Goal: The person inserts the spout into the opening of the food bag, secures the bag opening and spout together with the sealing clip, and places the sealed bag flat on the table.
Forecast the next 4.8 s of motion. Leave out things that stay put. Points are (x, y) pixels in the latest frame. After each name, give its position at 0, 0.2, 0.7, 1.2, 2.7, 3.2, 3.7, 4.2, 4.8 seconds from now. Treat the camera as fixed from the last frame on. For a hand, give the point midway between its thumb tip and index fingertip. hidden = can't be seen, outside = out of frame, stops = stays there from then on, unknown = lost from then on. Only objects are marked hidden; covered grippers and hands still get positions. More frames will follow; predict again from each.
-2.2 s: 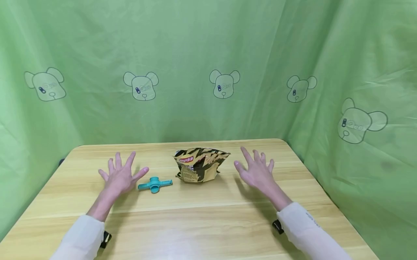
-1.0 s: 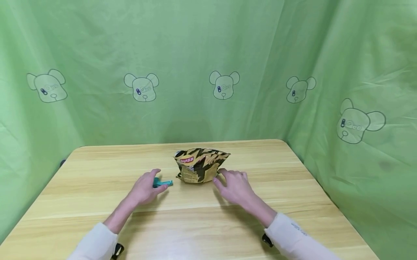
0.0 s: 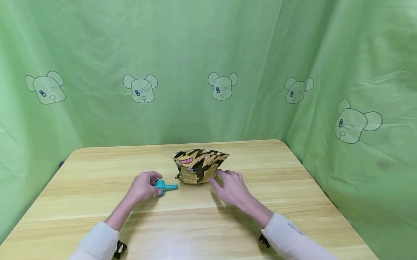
teal plastic spout with cap: (160, 186) (162, 187) (171, 187) (181, 187) (189, 186) stops
teal sealing clip: (163, 188) (164, 188) (174, 187) (184, 186) (189, 186) (191, 187) (190, 189) (192, 189) (194, 189)
left hand: (173, 185) (174, 187) (183, 185) (193, 185) (201, 180) (202, 181) (202, 184) (204, 185) (205, 184)
right hand: (223, 175) (223, 175) (217, 176) (208, 180) (213, 176) (215, 176) (214, 180) stops

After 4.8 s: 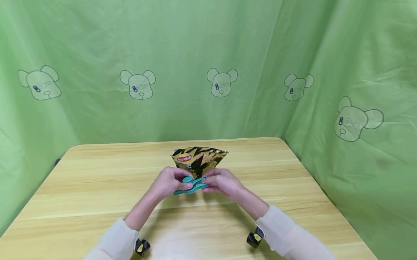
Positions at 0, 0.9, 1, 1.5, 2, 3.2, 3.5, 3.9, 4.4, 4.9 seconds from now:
teal plastic spout with cap: (189, 183) (185, 178) (185, 178) (184, 179) (183, 179) (181, 176) (181, 175) (177, 170) (171, 149) (174, 146)
teal sealing clip: (192, 187) (200, 191) (200, 193) stops
left hand: (204, 182) (199, 176) (199, 176) (197, 175) (195, 175) (193, 171) (192, 170) (189, 165) (181, 144) (186, 141)
right hand: (212, 179) (221, 183) (222, 185) (222, 185) (224, 184) (200, 142) (202, 145) stops

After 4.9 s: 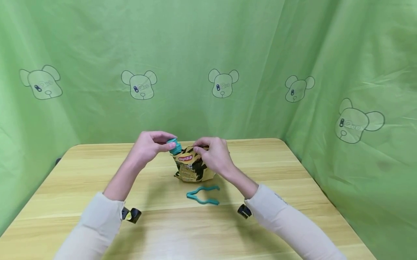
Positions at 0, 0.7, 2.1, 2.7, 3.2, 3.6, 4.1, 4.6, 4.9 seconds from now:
left hand: (187, 142) (187, 146) (190, 148) (190, 150) (184, 151) (188, 170) (208, 190) (208, 196) (207, 198)

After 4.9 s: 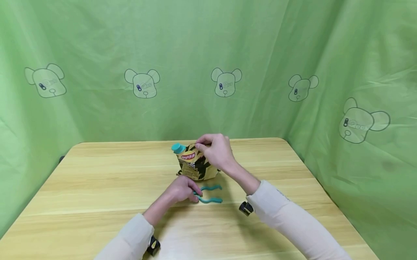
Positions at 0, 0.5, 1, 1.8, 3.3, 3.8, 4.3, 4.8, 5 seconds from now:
teal sealing clip: (206, 194) (206, 195) (202, 193) (169, 174) (170, 155) (178, 153) (182, 149) stops
left hand: (210, 197) (209, 199) (205, 196) (173, 176) (174, 160) (181, 158) (184, 154) stops

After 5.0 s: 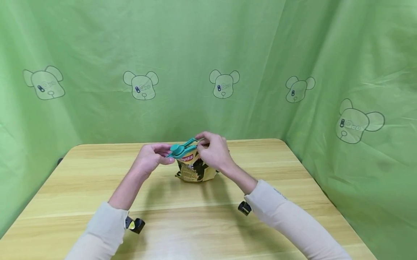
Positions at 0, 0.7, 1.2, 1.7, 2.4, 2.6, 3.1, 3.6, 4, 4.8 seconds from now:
left hand: (185, 154) (185, 154) (186, 154) (196, 154) (195, 153) (195, 153) (195, 152) (195, 154) (193, 155) (189, 159)
right hand: (207, 143) (201, 145) (201, 147) (201, 147) (201, 147) (201, 147) (201, 146) (203, 148) (212, 149) (227, 153)

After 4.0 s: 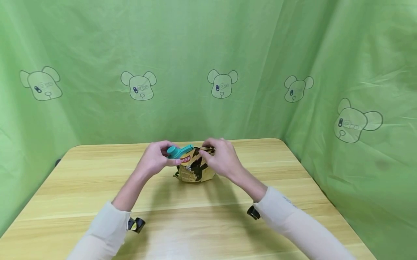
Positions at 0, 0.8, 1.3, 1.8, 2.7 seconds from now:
teal plastic spout with cap: (173, 151) (173, 149) (173, 150) (173, 136) (176, 161)
teal sealing clip: (179, 152) (177, 152) (178, 153) (176, 138) (178, 161)
gold and black snack bag: (197, 165) (198, 163) (197, 164) (197, 160) (198, 180)
left hand: (191, 155) (187, 159) (189, 163) (189, 161) (189, 178)
right hand: (211, 149) (225, 153) (225, 161) (225, 160) (224, 177)

